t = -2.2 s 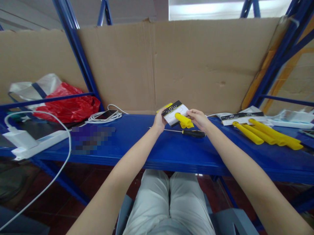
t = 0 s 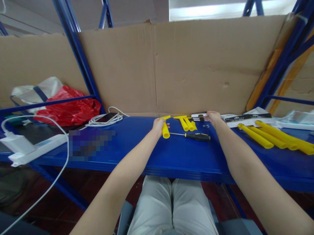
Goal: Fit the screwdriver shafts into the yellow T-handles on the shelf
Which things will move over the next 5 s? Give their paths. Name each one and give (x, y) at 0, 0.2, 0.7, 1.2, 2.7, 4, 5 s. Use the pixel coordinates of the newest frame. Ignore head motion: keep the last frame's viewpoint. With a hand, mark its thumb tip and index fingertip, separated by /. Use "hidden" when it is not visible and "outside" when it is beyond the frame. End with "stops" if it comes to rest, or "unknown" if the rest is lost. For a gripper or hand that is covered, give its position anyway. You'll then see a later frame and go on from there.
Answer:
yellow T-handle: (165, 128) (166, 128) (167, 129) (163, 130) (161, 134) stops
black and yellow screwdriver: (189, 136) (189, 136) (189, 136) (189, 136) (206, 117) (205, 117) (205, 120)
left hand: (167, 118)/(163, 116) (167, 120)/(165, 117) (168, 122)/(168, 119) (168, 121)/(171, 119) (166, 126)/(168, 125) (167, 126)/(168, 125) (167, 129)/(168, 127)

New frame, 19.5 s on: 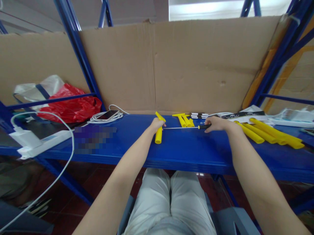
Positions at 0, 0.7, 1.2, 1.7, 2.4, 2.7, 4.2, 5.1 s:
yellow T-handle: (159, 131) (167, 129) (197, 126) (203, 125) (201, 125) (192, 123) (167, 129) (166, 129)
left hand: (164, 125)/(166, 123) (174, 123)/(177, 120) (203, 122)/(205, 120) (209, 121)/(211, 119) (207, 122)/(207, 120) (198, 117)/(198, 115) (171, 120)/(172, 117) (171, 121)/(172, 117)
right hand: (205, 131)/(206, 128) (200, 124)/(201, 125) (211, 117)/(207, 118) (213, 118)/(209, 120) (213, 119)/(209, 120) (210, 126)/(207, 127) (207, 121)/(204, 125) (209, 127)/(209, 128)

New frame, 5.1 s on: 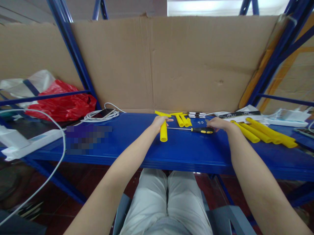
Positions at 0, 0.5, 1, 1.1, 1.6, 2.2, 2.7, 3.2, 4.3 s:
black and yellow screwdriver: (194, 130) (195, 132) (195, 132) (195, 132) (195, 132) (195, 132) (195, 131) (207, 112) (202, 112)
left hand: (168, 120)/(170, 116) (171, 123)/(172, 120) (170, 125)/(173, 121) (170, 124)/(173, 121) (168, 123)/(169, 120) (165, 125)/(162, 117) stops
right hand: (207, 126)/(207, 128) (207, 129)/(204, 129) (205, 126)/(198, 126) (206, 126)/(199, 126) (202, 124)/(204, 127) (207, 123)/(204, 121) (203, 137)/(203, 133) (214, 112)/(210, 110) (209, 113)/(205, 111)

